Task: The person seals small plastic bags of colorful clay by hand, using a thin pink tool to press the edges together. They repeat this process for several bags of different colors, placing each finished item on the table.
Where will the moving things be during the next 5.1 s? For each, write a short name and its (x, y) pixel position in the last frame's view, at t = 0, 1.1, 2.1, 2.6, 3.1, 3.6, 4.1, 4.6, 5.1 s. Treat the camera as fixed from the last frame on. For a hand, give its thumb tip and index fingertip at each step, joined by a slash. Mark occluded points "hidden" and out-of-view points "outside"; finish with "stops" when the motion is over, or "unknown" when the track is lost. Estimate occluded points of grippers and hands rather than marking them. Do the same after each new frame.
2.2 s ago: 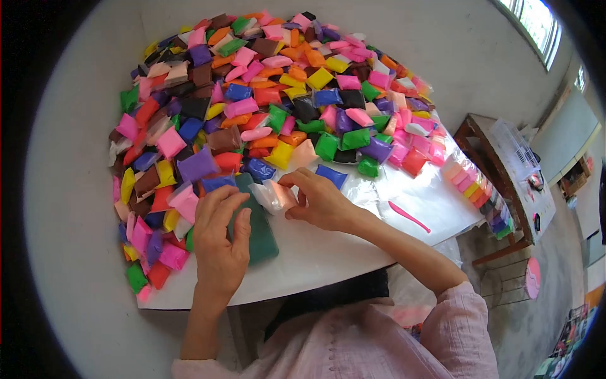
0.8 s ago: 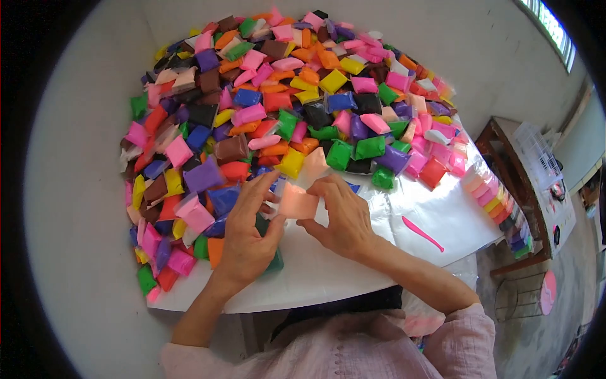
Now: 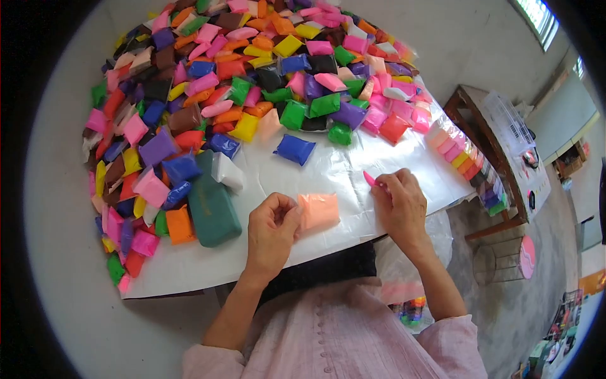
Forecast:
peach clay bag: (318, 211) (314, 215) (314, 218) (317, 215) (315, 221) (311, 218) (302, 215) stops
thin pink tool: (377, 185) (335, 206) (316, 203) (346, 216) (339, 236) (338, 240) (329, 249) (334, 234) (327, 240)
left hand: (301, 207)/(299, 212) (308, 210)/(305, 215) (305, 212)/(304, 218) (304, 212)/(303, 218) (305, 207)/(305, 216) (302, 214)/(303, 208) (304, 220)/(300, 201) (308, 219)/(292, 188) (306, 214)/(310, 205)
right hand: (375, 193)/(381, 180) (329, 215)/(327, 201) (325, 212)/(326, 206) (319, 220)/(324, 202) (313, 228)/(326, 213) (319, 212)/(328, 213) (314, 221)/(319, 214) (313, 212)/(321, 214) (312, 212)/(319, 212)

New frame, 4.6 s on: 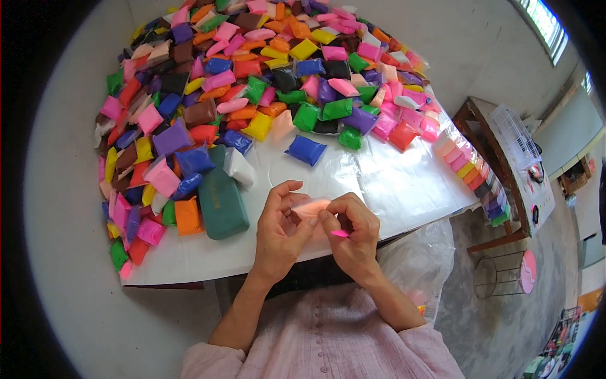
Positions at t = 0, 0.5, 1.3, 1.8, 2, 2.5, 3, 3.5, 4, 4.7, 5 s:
thin pink tool: (341, 233) (334, 238) (361, 213) (337, 208) (328, 206) (329, 204) (323, 204) (344, 210) (326, 216) (337, 215) (332, 216)
left hand: (316, 217)/(302, 186) (314, 212)/(318, 204) (326, 222)/(319, 210) (315, 214)/(315, 200) (314, 209)/(314, 198) (312, 205)/(311, 198) (313, 209)/(313, 199) (311, 211)/(313, 200) (301, 201)/(311, 203) (304, 203)/(311, 204) (305, 206)/(310, 205)
right hand: (321, 211)/(329, 213) (320, 210)/(327, 211) (333, 204)/(333, 210) (341, 197)/(340, 202) (333, 206)/(341, 209) (330, 204)/(341, 210) (330, 207)/(338, 211) (327, 211)/(335, 204) (318, 215)/(323, 203) (326, 214)/(331, 207) (319, 217)/(322, 208)

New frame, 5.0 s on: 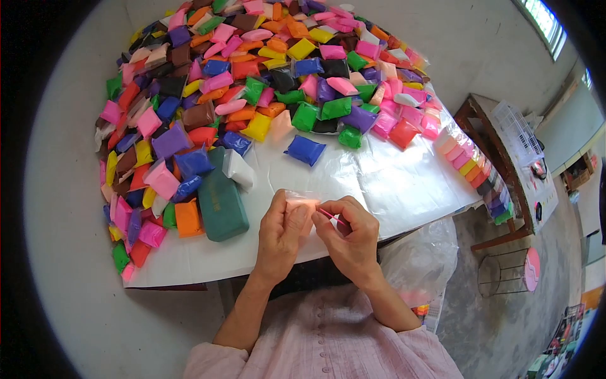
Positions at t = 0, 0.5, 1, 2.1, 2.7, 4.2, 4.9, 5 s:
thin pink tool: (331, 216) (335, 213) (338, 218) (329, 219) (333, 295) (303, 212) (314, 206) (311, 209)
left hand: (303, 207)/(309, 206) (312, 212)/(307, 207) (309, 212)/(312, 204) (302, 207)/(311, 197) (281, 197)/(284, 196) (288, 199)/(290, 205) stops
right hand: (318, 218)/(321, 208) (322, 213)/(328, 212) (325, 215)/(331, 212) (315, 220)/(319, 212) (336, 282)/(319, 273) (308, 219)/(318, 222) (316, 212)/(325, 212) (314, 215)/(322, 213)

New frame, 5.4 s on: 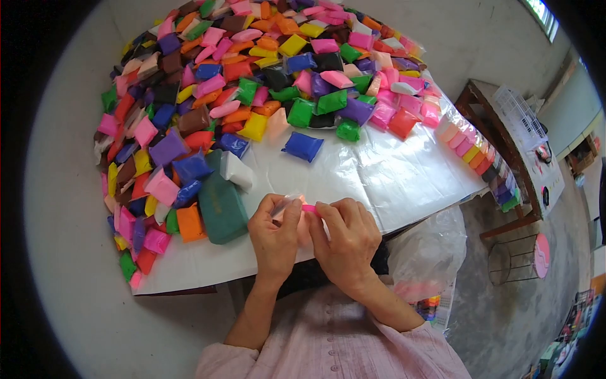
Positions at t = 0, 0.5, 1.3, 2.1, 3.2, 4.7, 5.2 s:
thin pink tool: (311, 208) (315, 208) (304, 214) (329, 214) (327, 231) (322, 258) (340, 240)
left hand: (297, 200)/(297, 206) (290, 197)/(298, 208) (291, 198)/(294, 216) (297, 202)/(299, 207) (293, 204)/(296, 214) stops
right hand: (312, 214)/(320, 211) (324, 217)/(326, 215) (317, 222)/(317, 216) (307, 210)/(309, 201) (308, 210)/(308, 206) (316, 235)/(303, 212) (320, 215)/(321, 210)

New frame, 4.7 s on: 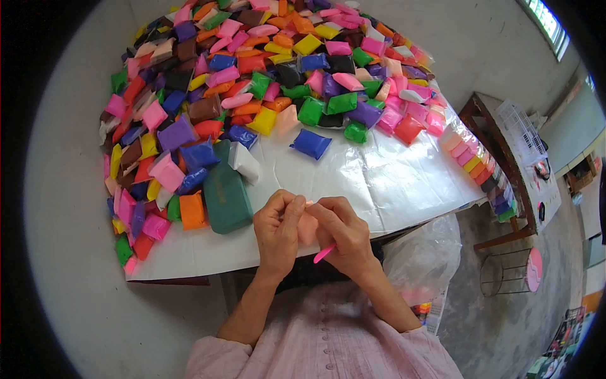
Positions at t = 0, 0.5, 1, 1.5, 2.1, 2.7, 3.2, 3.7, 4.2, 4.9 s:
peach clay bag: (308, 225) (310, 224) (313, 228) (316, 228) (317, 211) (316, 205) (316, 202) (321, 198) (314, 202) (315, 202)
thin pink tool: (325, 253) (344, 236) (337, 219) (345, 219) (367, 204) (374, 205) (371, 208) (375, 199) (365, 220) (333, 242)
left hand: (300, 197)/(304, 213) (301, 196)/(304, 213) (306, 199)/(304, 215) (309, 199)/(308, 211) (318, 209)/(307, 188) (324, 210)/(317, 192) (318, 207)/(316, 193) (322, 209)/(324, 194) (316, 206)/(317, 197) (314, 215)/(317, 205)
right hand: (319, 231)/(310, 206) (325, 211)/(327, 206) (318, 206)/(322, 201) (322, 205)/(319, 197) (336, 198)/(329, 190) (336, 197)/(336, 194) (331, 203)/(332, 194) (336, 204)/(339, 191) (327, 212)/(333, 201) (324, 220)/(331, 210)

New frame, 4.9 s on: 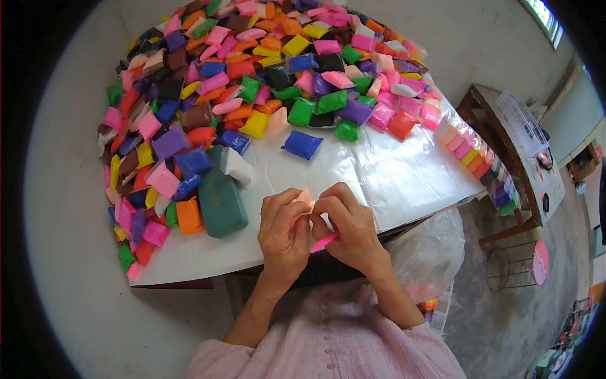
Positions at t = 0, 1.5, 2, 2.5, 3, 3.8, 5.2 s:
peach clay bag: (305, 203) (303, 202) (303, 203) (306, 203) (279, 196) (244, 210) (298, 204)
thin pink tool: (324, 243) (353, 250) (336, 238) (338, 237) (350, 252) (295, 262) (363, 168)
left hand: (304, 215)/(306, 206) (302, 210)/(304, 195) (303, 212)/(305, 196) (307, 209)/(306, 198) (281, 197)/(280, 187) (222, 214)/(234, 194) (308, 213)/(301, 197)
right hand: (315, 221)/(320, 210) (320, 226)/(331, 217) (317, 214)/(323, 207) (319, 216)/(324, 205) (335, 223)/(342, 216) (307, 244)/(282, 215) (316, 196)/(318, 204)

